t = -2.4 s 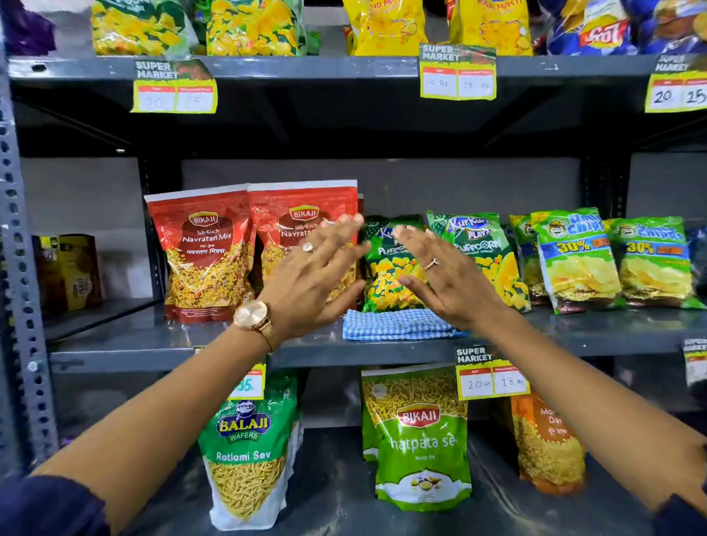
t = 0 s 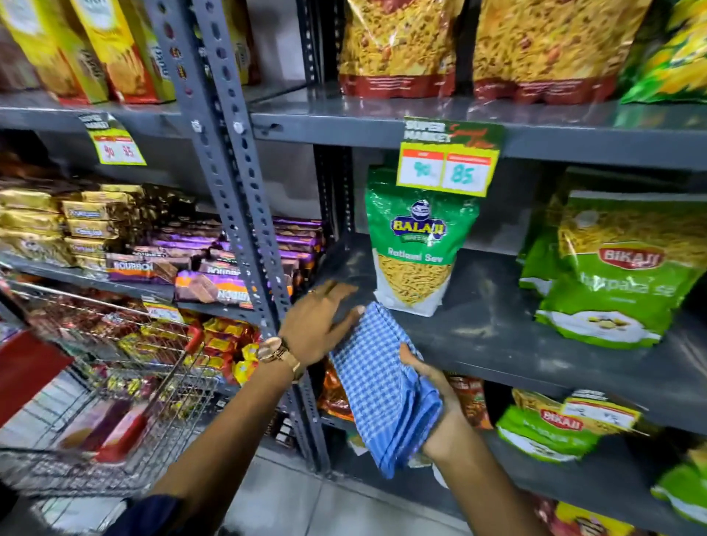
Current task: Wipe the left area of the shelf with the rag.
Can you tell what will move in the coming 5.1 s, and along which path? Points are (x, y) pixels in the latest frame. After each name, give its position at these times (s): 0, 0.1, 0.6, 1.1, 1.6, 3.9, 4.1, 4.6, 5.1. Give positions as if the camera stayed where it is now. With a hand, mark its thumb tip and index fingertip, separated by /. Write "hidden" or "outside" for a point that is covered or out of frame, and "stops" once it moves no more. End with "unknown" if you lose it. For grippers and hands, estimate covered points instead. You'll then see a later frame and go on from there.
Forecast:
blue checkered rag: (384, 387) (368, 370) (351, 299) (351, 273) (354, 261) (336, 289) (344, 270) (344, 282) (338, 304)
left hand: (363, 309)/(361, 290) (325, 289)/(322, 262) (293, 242)/(266, 205) stops
right hand: (396, 346)/(366, 357) (373, 330)/(350, 347) (337, 293)/(355, 271) (350, 258)/(358, 263) (358, 247)/(365, 249) (335, 292)/(324, 279) (351, 266)/(351, 256) (332, 271)/(336, 267) (320, 299)/(321, 289)

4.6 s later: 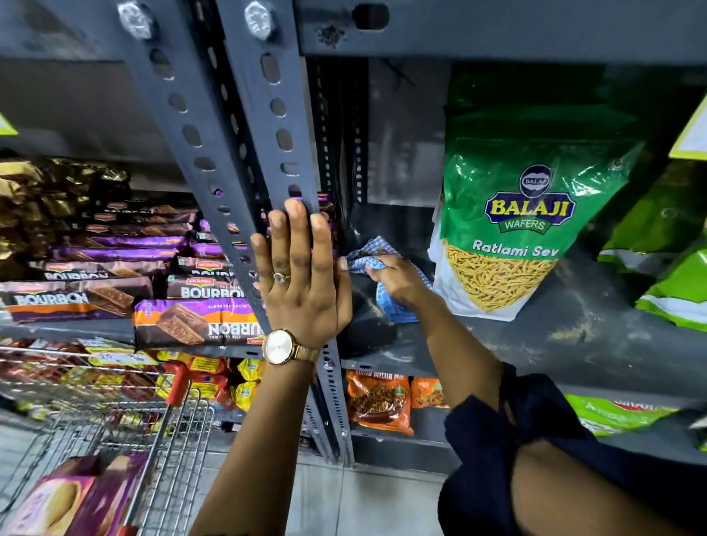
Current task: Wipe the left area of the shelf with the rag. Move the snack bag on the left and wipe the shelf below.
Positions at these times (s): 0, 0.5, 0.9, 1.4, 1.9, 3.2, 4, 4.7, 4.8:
blue checkered rag: (384, 282) (390, 320) (403, 377) (425, 312) (435, 344) (543, 362) (649, 337) (587, 286) (583, 278)
left hand: (339, 253)/(311, 212) (339, 253)/(312, 210) (335, 252)/(307, 207) (337, 250)/(307, 206) (382, 285)/(364, 250) (436, 359)/(432, 329) (534, 363)/(535, 337) (547, 346)/(536, 328) (553, 346)/(536, 329)
right hand: (367, 269)/(366, 260) (365, 317)/(360, 299) (393, 368)/(388, 374) (407, 291)/(400, 284) (428, 355)/(407, 338) (522, 367)/(495, 338) (634, 341)/(633, 336) (581, 287)/(580, 280) (590, 268)/(588, 269)

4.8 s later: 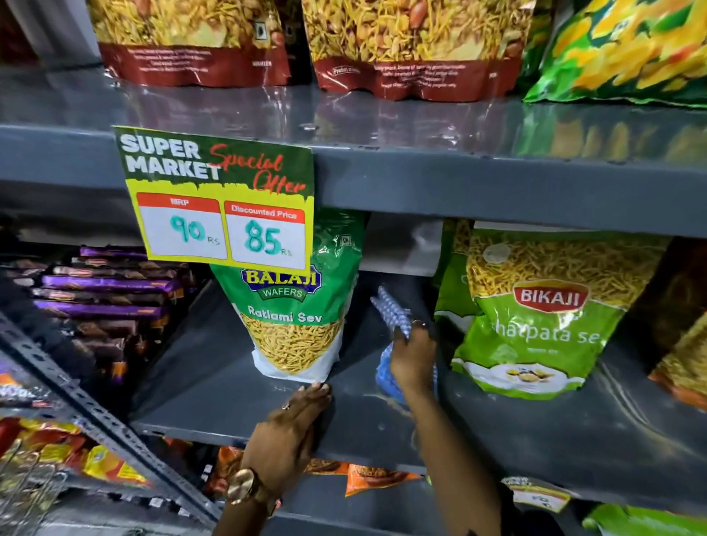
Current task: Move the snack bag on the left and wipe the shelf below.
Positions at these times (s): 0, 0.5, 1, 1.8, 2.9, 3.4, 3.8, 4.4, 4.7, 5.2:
blue checkered rag: (398, 340) (396, 308) (395, 310) (401, 400) (409, 439) (414, 471) (410, 441) (465, 421) (460, 425) (580, 449)
left hand: (321, 413)/(332, 393) (319, 414)/(333, 393) (314, 420)/(331, 398) (315, 425)/(330, 396) (318, 423)/(330, 401) (305, 432)/(328, 403) (304, 430)/(327, 404) (339, 435)/(354, 398) (364, 434)/(377, 396) (397, 438)/(401, 406)
right hand: (401, 331)/(405, 331) (388, 304)/(390, 305) (378, 309)/(377, 299) (402, 407)/(369, 385) (416, 452)/(369, 439) (401, 456)/(386, 430) (397, 439)/(383, 415) (470, 411)/(432, 403) (489, 433)/(436, 442) (608, 452)/(542, 459)

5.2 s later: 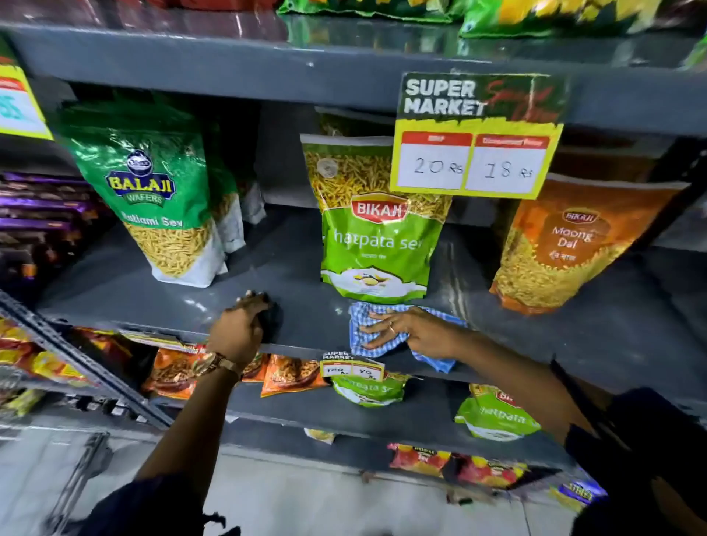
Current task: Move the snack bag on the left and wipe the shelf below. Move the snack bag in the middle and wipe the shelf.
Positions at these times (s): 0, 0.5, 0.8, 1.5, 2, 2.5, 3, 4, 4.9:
blue checkered rag: (398, 334) (406, 324) (400, 331) (443, 324) (466, 269) (449, 271) (451, 271) (466, 284) (467, 344)
light green Bikaji chatpata sev bag: (378, 221) (378, 221) (378, 222) (362, 221) (364, 224) (362, 233) (363, 221) stops
left hand: (252, 324)/(268, 305) (334, 295)/(309, 268) (369, 289)/(335, 253) (354, 283)/(330, 255) (353, 285)/(326, 253) (351, 283)/(329, 256) (350, 285)/(324, 244) (336, 294)/(311, 268) (327, 308)/(331, 304)
right hand: (419, 336)/(367, 342) (429, 324)/(379, 312) (409, 339)/(362, 323) (438, 335)/(406, 309) (452, 260)/(459, 240) (446, 242)/(450, 239) (435, 266)/(423, 262) (471, 271)/(461, 251) (480, 329)/(446, 303)

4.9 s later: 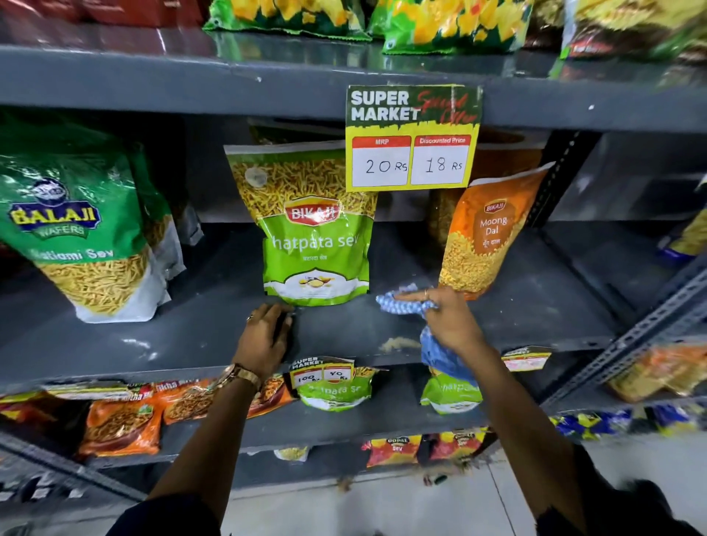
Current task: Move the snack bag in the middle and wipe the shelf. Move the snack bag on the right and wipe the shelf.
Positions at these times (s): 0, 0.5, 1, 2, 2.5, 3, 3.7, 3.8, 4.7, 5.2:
blue checkered rag: (425, 326) (402, 353) (386, 334) (487, 332) (451, 307) (497, 321) (549, 322) (531, 305) (553, 279) (520, 243)
left hand: (289, 318)/(292, 314) (292, 318)/(295, 314) (291, 322)/(295, 318) (483, 280)/(456, 250) (452, 257)/(432, 247) (423, 313)/(409, 299) (409, 322)/(403, 304) (418, 320)/(413, 301) (429, 311)/(424, 298) (429, 308)/(424, 296)
right hand: (433, 310)/(401, 292) (413, 362)/(367, 350) (384, 338)/(351, 331) (498, 342)/(458, 341) (463, 305)/(424, 299) (516, 312)/(472, 310) (564, 308)/(520, 319) (547, 293)/(504, 297) (558, 265)/(560, 269) (515, 235)/(514, 236)

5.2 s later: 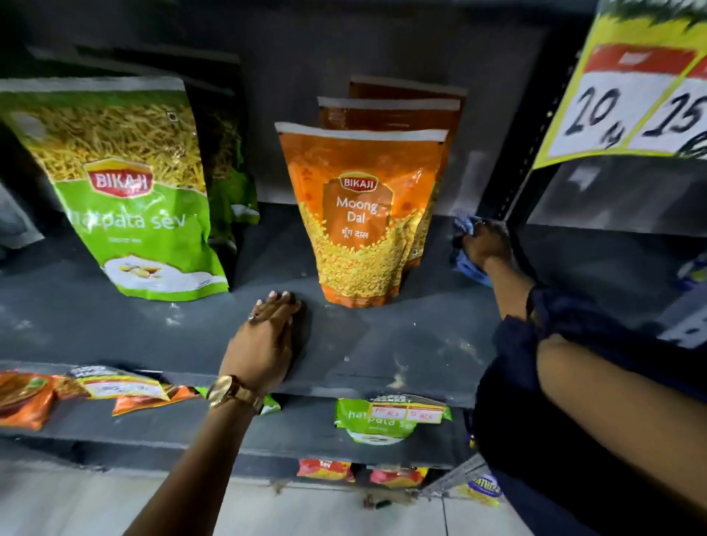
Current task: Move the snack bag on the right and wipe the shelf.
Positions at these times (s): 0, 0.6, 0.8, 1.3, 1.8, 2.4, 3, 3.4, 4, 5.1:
blue checkered rag: (470, 249) (469, 277) (470, 312) (467, 386) (447, 364) (345, 392) (451, 325) (406, 382) (323, 364) (246, 412)
left hand: (285, 321)/(297, 303) (287, 323)/(297, 303) (286, 327)/(298, 306) (286, 325)/(297, 303) (285, 327)/(296, 299) (285, 328)/(294, 306) (274, 333)/(295, 305) (277, 333)/(296, 304) (227, 323)/(247, 305) (89, 330)/(130, 322)
right hand: (461, 237)/(466, 238) (466, 276)/(439, 262) (475, 311)/(443, 293) (460, 364)/(431, 337) (421, 358)/(421, 311) (332, 393)/(315, 342) (433, 313)/(424, 297) (390, 373)/(370, 348) (325, 360)/(303, 318) (259, 419)/(230, 364)

